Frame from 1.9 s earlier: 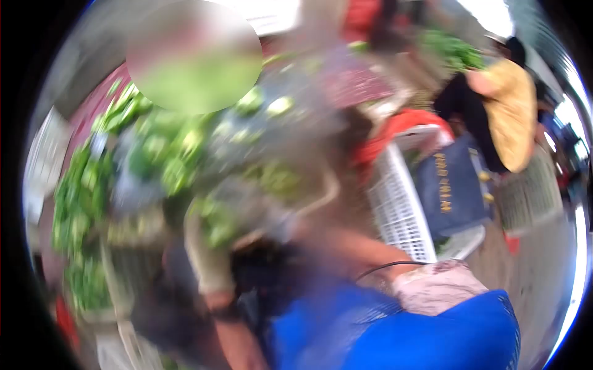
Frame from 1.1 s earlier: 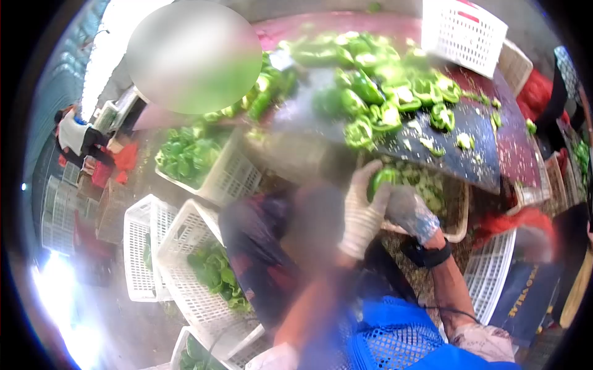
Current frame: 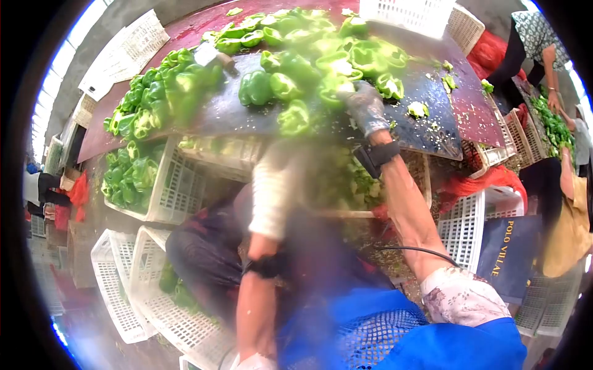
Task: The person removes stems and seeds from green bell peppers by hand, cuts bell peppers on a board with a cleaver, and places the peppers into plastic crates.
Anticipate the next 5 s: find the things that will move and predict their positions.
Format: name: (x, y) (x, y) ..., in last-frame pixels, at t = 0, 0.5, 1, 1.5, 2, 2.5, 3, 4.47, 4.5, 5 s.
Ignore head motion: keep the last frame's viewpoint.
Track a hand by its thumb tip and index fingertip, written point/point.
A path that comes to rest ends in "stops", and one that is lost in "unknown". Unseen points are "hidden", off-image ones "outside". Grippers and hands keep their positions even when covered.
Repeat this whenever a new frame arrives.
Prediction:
green bell pepper half: (335, 90) (316, 146) (331, 209) (344, 214) (337, 198) (326, 198) (318, 185) hidden hidden (194, 260)
left hand: (295, 146)/(292, 133) (312, 140)/(327, 124) (336, 159)/(332, 148) (348, 173)/(351, 169) (342, 170)/(335, 157) (316, 166)/(310, 162) (302, 170)/(302, 152) (360, 160)/(354, 142) (359, 154)/(352, 139) (151, 246)/(167, 236)
right hand: (337, 95)/(349, 87) (341, 167)/(339, 141) (332, 206)/(325, 187) (343, 212)/(340, 199) (342, 184)/(337, 169) (322, 186)/(320, 174) (368, 146)/(364, 136) (395, 157)/(398, 135) (390, 160)/(391, 137) (205, 254)/(168, 243)

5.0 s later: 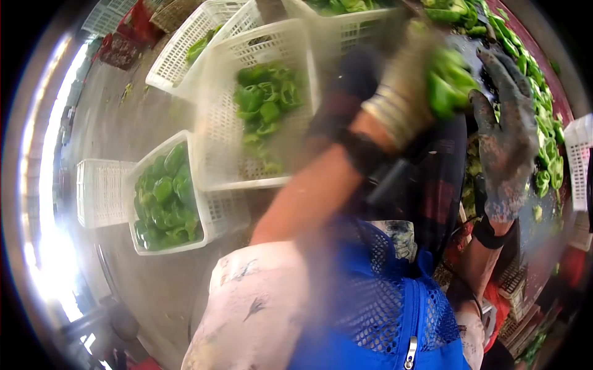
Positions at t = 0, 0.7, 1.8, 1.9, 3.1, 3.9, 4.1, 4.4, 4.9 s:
green bell pepper half: (505, 121) (505, 121) (428, 91) (426, 94) hidden hidden hidden hidden hidden
green bell pepper half: hidden hidden hidden hidden (521, 101) (496, 122) (498, 140) (501, 144) (506, 145)
left hand: (433, 30)/(448, 48) (311, 19)/(316, 23) (396, 42)/(418, 38) (401, 43)/(428, 42) (338, 12)/outside (498, 107)/(501, 120) (500, 110)/(507, 131) (508, 123)/(511, 132) (515, 147)/(515, 144)
right hand: (494, 101)/(501, 66) (515, 137)/(522, 128) (449, 66)/(451, 49) (461, 74)/(461, 59) (519, 104)/(525, 104) (496, 139)/(503, 126) (522, 162)/(525, 157) (521, 177)/(528, 171) (495, 156)/(493, 155)

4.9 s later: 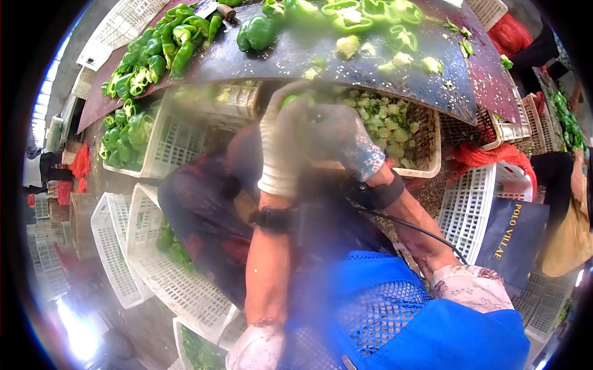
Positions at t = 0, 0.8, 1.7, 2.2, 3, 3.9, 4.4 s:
green bell pepper half: (296, 104) (309, 135) hidden hidden hidden hidden hidden
left hand: (298, 98)/(306, 85) (313, 122)/(307, 96) (277, 111)/(274, 82) (401, 61)/(383, 42) (343, 78)/(349, 77) (107, 221)/(104, 205) (153, 141)/(150, 122)
right hand: (302, 126)/(304, 123) (325, 141)/(321, 115) (410, 52)/(411, 45) (401, 41)/(407, 38) (337, 118)/(331, 97) (371, 75)/(368, 59) (366, 24)/(368, 16)

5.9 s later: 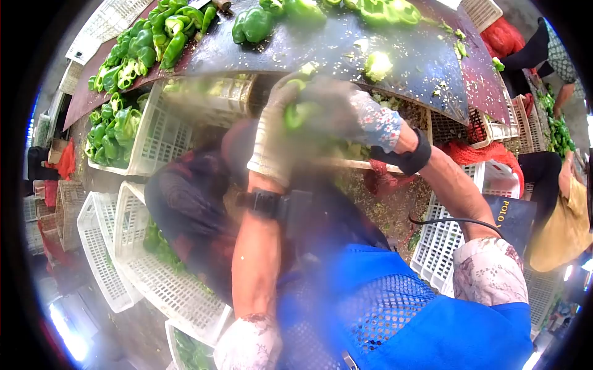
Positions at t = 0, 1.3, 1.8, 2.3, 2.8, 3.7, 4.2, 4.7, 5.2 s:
green bell pepper half: (301, 113) (328, 100) (324, 108) (251, 91) hidden hidden hidden hidden hidden
pile of halved green peppers: (343, 9) (343, 9) (343, 9) (343, 9) (343, 9) outside outside (290, 4) outside
left hand: (293, 86)/(301, 76) (323, 110)/(326, 83) (305, 85)/(299, 60) (264, 74)/(240, 39) (99, 211)/(85, 197) (270, 1)/outside outside outside outside
right hand: (315, 123)/(302, 98) (318, 153)/(308, 136) (409, 109)/(402, 102) (377, 64)/(377, 50) (331, 63)/(316, 54) outside outside outside outside

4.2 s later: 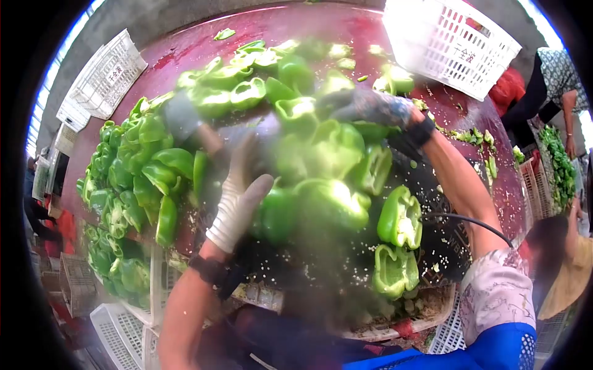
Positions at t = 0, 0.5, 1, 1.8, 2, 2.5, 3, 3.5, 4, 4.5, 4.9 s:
pile of halved green peppers: (320, 148) (308, 167) (254, 181) (259, 177) (241, 181) (275, 192) (215, 196) (233, 211) (210, 189) (279, 190) (254, 196)
left hand: (270, 174)/(251, 131) (263, 172)/(254, 137) (207, 147)/(235, 125) (198, 172)/(216, 131) (198, 173)/(210, 134) (220, 186)/(223, 147) (221, 186)/(225, 150) (221, 190)/(226, 156) (219, 184)/(219, 155) (226, 181)/(221, 155) (211, 180)/(206, 148)
right hand: (337, 122)/(321, 108) (285, 82)/(285, 76) (267, 138)/(244, 138) (264, 110)/(252, 99) (290, 126)/(271, 118) (291, 75)/(286, 72) (244, 70)/(236, 72) (184, 90)/(181, 82) (250, 90)/(238, 96) (256, 79)/(252, 75) (235, 123)/(239, 104)

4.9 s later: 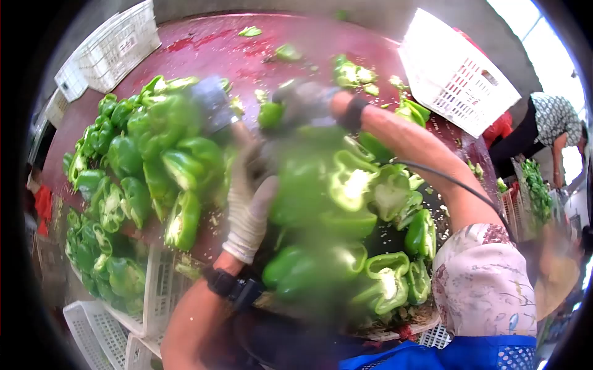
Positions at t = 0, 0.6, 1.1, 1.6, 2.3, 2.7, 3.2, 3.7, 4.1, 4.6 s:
pile of halved green peppers: (343, 203) (341, 199) (347, 198) (331, 216) (337, 221) (382, 250) (409, 240) (371, 217) (384, 210) (396, 217)
left hand: (276, 181)/(262, 146) (274, 177)/(257, 145) (275, 175)/(254, 138) (266, 183)/(246, 150) (256, 188)/(240, 163) (222, 229)/(219, 205) (398, 310)/(413, 280) (393, 289)/(411, 260) (397, 285)/(410, 255) (394, 283)/(409, 256)
right hand: (280, 126)/(282, 108) (336, 66)/(332, 63) (319, 83)/(308, 80) (287, 141)/(274, 125) (300, 111)/(285, 98) (451, 201)/(449, 172) (446, 219)/(443, 202) (405, 133)/(393, 108) (452, 168)/(453, 165) (452, 143)/(451, 136)

